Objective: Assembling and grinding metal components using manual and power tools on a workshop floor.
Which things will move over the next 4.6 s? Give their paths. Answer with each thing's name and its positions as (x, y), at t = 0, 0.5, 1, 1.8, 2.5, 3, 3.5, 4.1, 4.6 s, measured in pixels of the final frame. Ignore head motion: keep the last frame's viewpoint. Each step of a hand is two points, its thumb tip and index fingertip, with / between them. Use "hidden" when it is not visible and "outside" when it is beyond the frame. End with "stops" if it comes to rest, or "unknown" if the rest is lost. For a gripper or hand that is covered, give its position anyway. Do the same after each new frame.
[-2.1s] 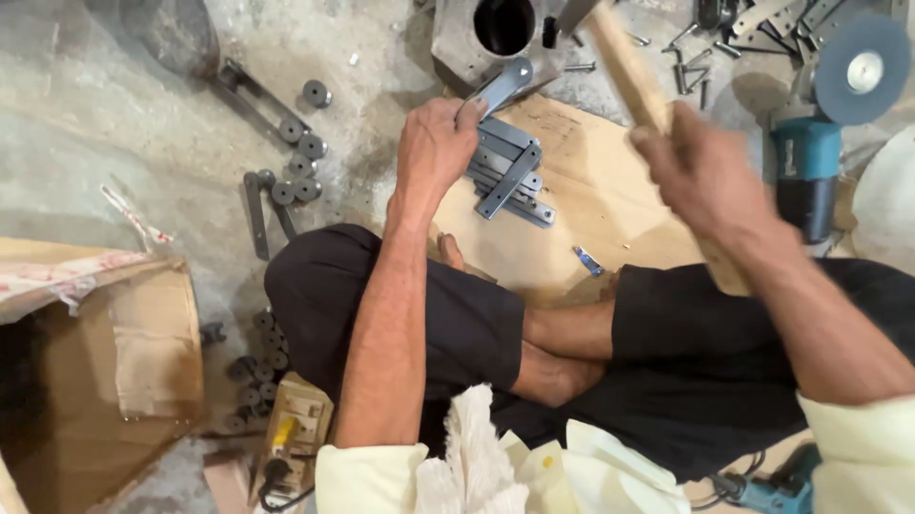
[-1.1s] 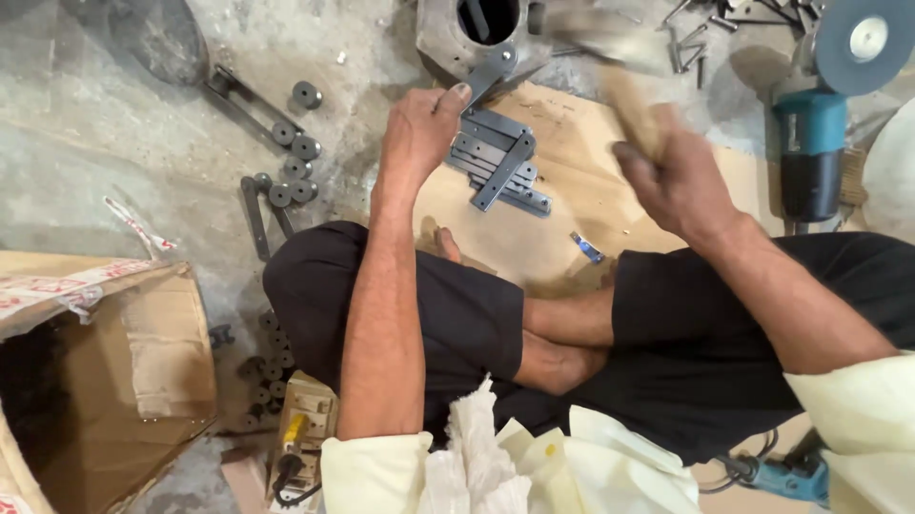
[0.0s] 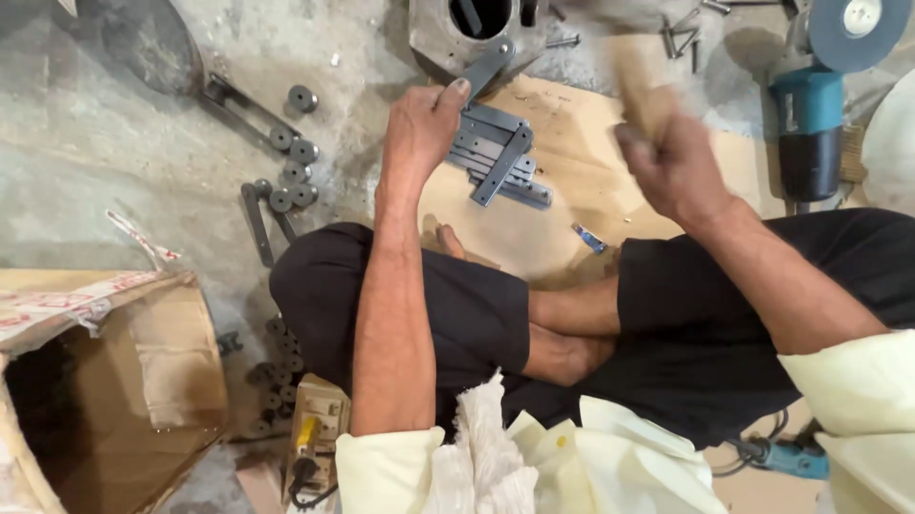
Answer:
wooden-handled hammer: (650, 103) (625, 75) (718, 64) (639, 124) (622, 131) stops
riveted metal link assembly: (480, 71) (487, 73) (488, 71) (485, 53) outside hidden hidden hidden hidden
flat steel strip with holes: (502, 166) (502, 166) (502, 166) (502, 166) (502, 166) (502, 166) (493, 170) (525, 91) (481, 87)
left hand: (461, 80)/(448, 116) (464, 82)/(459, 107) (468, 77)/(456, 110) (453, 59)/(492, 81) (489, 50)/(499, 61) (330, 39)/(357, 38) (442, 39)/(451, 44) (498, 122)/(495, 117) (479, 80)/(494, 106)
right hand: (629, 134)/(634, 130) (630, 125)/(655, 124) (667, 118)/(663, 119) (658, 165)/(687, 132) outside (597, 23)/(598, 19) (531, 156)/(505, 138) (566, 51)/(549, 84) (615, 6)/outside

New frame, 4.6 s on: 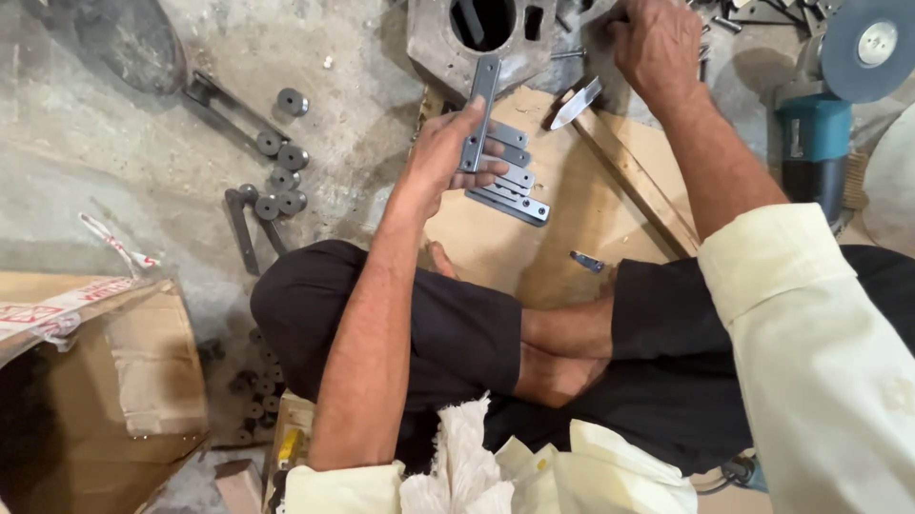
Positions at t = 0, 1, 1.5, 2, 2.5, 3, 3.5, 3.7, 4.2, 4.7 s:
wooden-handled hammer: (623, 171) (613, 177) (610, 178) (684, 124) (614, 137) (637, 138) (661, 149) (596, 136) (634, 174) (593, 207)
flat steel strip with holes: (479, 114) (475, 96) (471, 93) (466, 92) (466, 86) (464, 87) (471, 83) (469, 82) (469, 71) (394, 68)
left hand: (477, 105)/(491, 130) (475, 103)/(488, 122) (462, 94)/(478, 113) (461, 95)/(471, 123) (464, 92)/(471, 123) (464, 92)/(471, 125) (465, 94)/(474, 125) (467, 91)/(474, 122) (468, 76)/(486, 67) (408, 77)/(410, 30)

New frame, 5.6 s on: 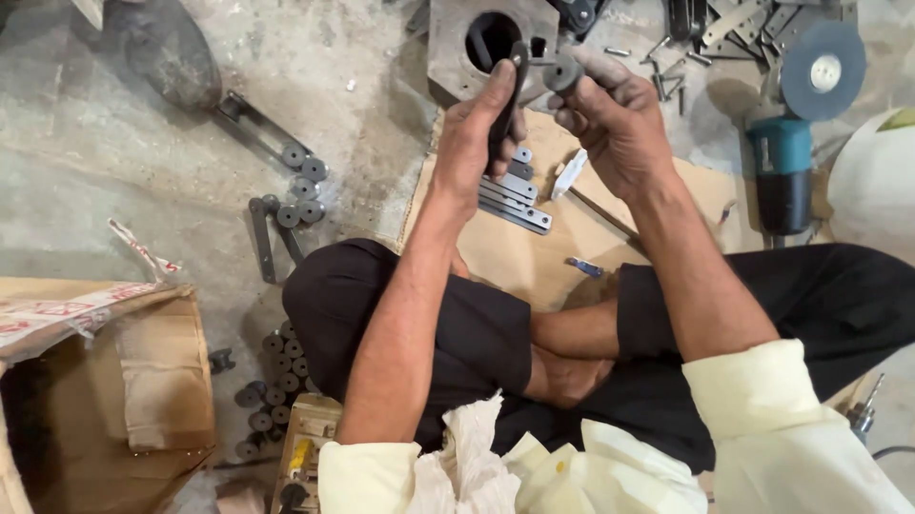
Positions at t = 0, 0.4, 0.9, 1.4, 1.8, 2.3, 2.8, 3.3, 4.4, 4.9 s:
flat steel strip with holes: (508, 103) (516, 107) (522, 114) (498, 120) stops
flat steel strip with holes: (519, 153) (519, 153) (519, 153) (519, 153) (513, 150) (538, 157) (568, 135) (559, 138) (550, 120) (510, 121)
round steel roller: (562, 73) (555, 76) (555, 83) (520, 81) (510, 91) (510, 88) (510, 85) hidden (513, 89) hidden
small steel rivet pin: (538, 61) (537, 74) (544, 80) hidden hidden hidden hidden hidden hidden hidden
left hand: (499, 72)/(516, 133) (514, 82)/(516, 141) (517, 87)/(524, 148) (492, 112)/(507, 144) (490, 113)/(494, 144) (489, 112)/(494, 143) (489, 110)/(496, 142) (490, 110)/(497, 140) (492, 117)/(498, 146) (484, 110)/(490, 130)
right hand: (584, 81)/(571, 54) (581, 84)/(564, 66) (559, 101)/(566, 60) (519, 95)/(533, 77) (526, 157)/(525, 134) (563, 155)/(556, 156) (589, 100)/(562, 99) (579, 101)/(533, 115) (540, 102)/(545, 110) (515, 94)/(518, 116)

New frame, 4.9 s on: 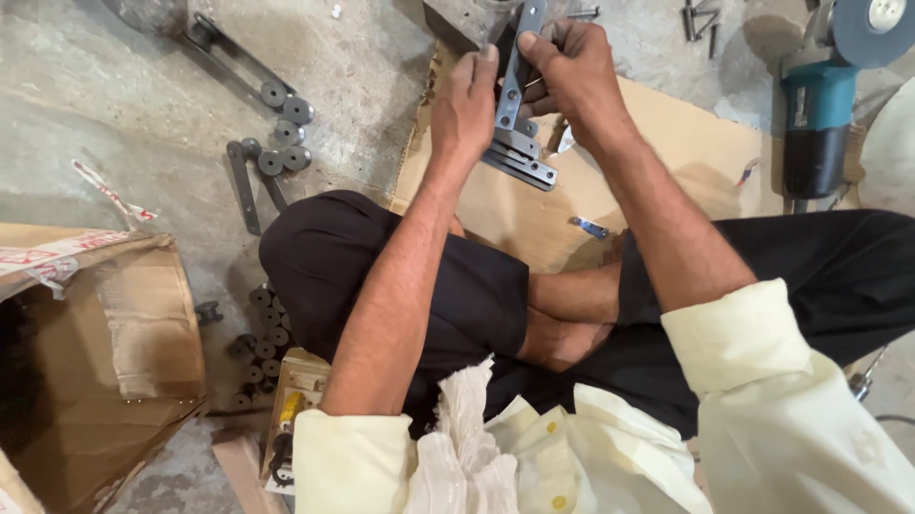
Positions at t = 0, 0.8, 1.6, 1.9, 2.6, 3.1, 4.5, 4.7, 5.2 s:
wooden-handled hammer: (618, 178) (630, 183) (633, 48) (630, 56) (646, 188) stops
teal angle grinder: (825, 94) (825, 94) (825, 94) (825, 94) (825, 94) (852, 102) (761, 55) (750, 60) (708, 48)
flat steel strip with holes: (499, 60) (495, 52) (503, 49) (502, 51) (501, 38) (520, 47) (528, 49) stops
flat steel strip with holes: (519, 66) (512, 39) (512, 39) (512, 45) (506, 27) (525, 36) stops
round steel roller: hidden hidden hidden hidden (528, 10) (554, 17) stops
small steel rivet pin: hidden (527, 5) (529, 6) (531, 12) outside (552, 4) (557, 11) (555, 13) hidden
left hand: (490, 50)/(496, 75) (515, 54)/(500, 112) (514, 55)/(498, 110) (515, 53)/(501, 94) (504, 49)/(497, 79) (516, 55)/(515, 76) (510, 51)/(512, 72) (499, 45)/(506, 70) (503, 45)/(500, 62)
right hand: (525, 32)/(527, 58) (604, 170)/(630, 138) (603, 33)/(628, 31) (608, 49)/(636, 28) (697, 174)/(708, 157) (812, 150)/(831, 125) (774, 55)/(727, 52) (750, 61)/(730, 54) (686, 86)/(748, 32)

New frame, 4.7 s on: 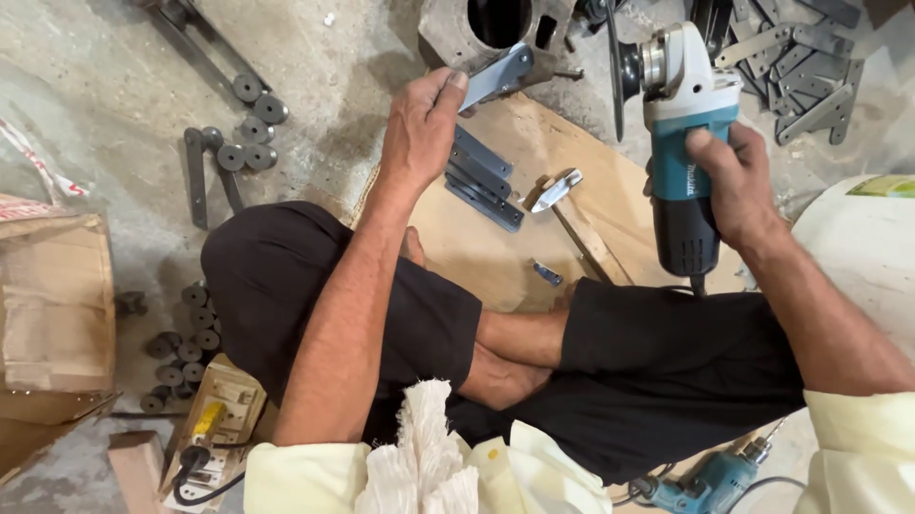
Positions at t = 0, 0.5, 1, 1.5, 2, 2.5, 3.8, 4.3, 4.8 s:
teal angle grinder: (689, 143) (654, 124) (645, 115) (622, 131) (623, 120) (620, 130) (633, 136) (636, 140) (769, 173)
left hand: (461, 76)/(466, 102) (465, 76)/(461, 92) (464, 76)/(460, 97) (464, 78)/(460, 90) (463, 75)/(463, 86) (465, 78)/(462, 82) (467, 78)/(463, 79) (468, 79)/(464, 81) (476, 86)/(465, 106)
right hand: (689, 142)/(674, 130) (632, 153)/(692, 114) (621, 150)/(682, 115) (604, 161)/(667, 111) (599, 151)/(657, 78) (597, 161)/(656, 101) (607, 163)/(662, 90) (606, 169)/(667, 100) (772, 173)/(753, 167)

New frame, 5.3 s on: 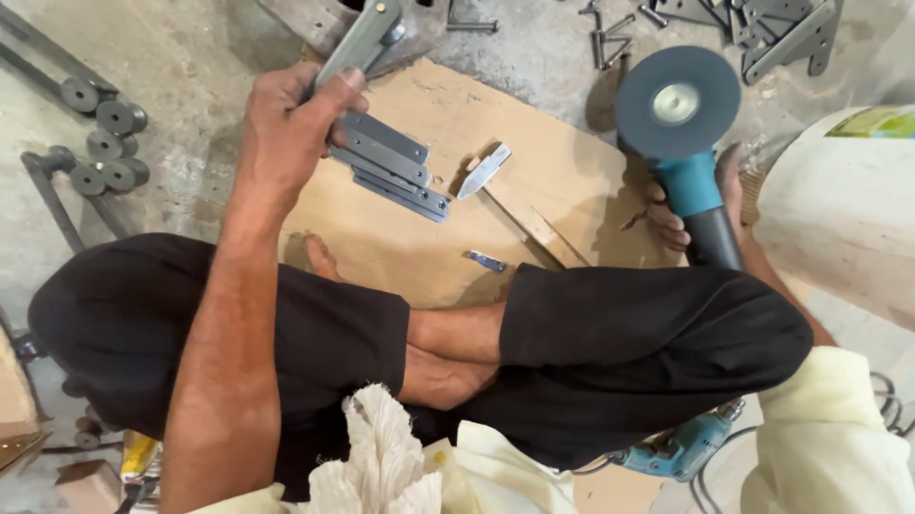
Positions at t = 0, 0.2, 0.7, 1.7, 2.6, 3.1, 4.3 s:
wooden-handled hammer: (526, 223) (526, 223) (526, 223) (612, 105) (534, 116) (522, 119) (541, 159)
teal angle grinder: (689, 168) (712, 164) (709, 136) (667, 202) stops
small steel rivet pin: (380, 7) outside (380, 1) (376, 5) (375, 9) (379, 30) (391, 10)
left hand: (350, 77)/(356, 106) (350, 63)/(358, 98) (343, 63)/(352, 100) (330, 60)/(327, 102) (329, 60)/(327, 97) (337, 69)/(332, 97) (335, 52)/(332, 87)
right hand: (750, 145)/(664, 190) (731, 188)/(696, 193) (690, 174)/(729, 152) (566, 147)/(579, 123) (510, 114)/(526, 104) (492, 123)/(523, 123) (500, 158)/(524, 140)

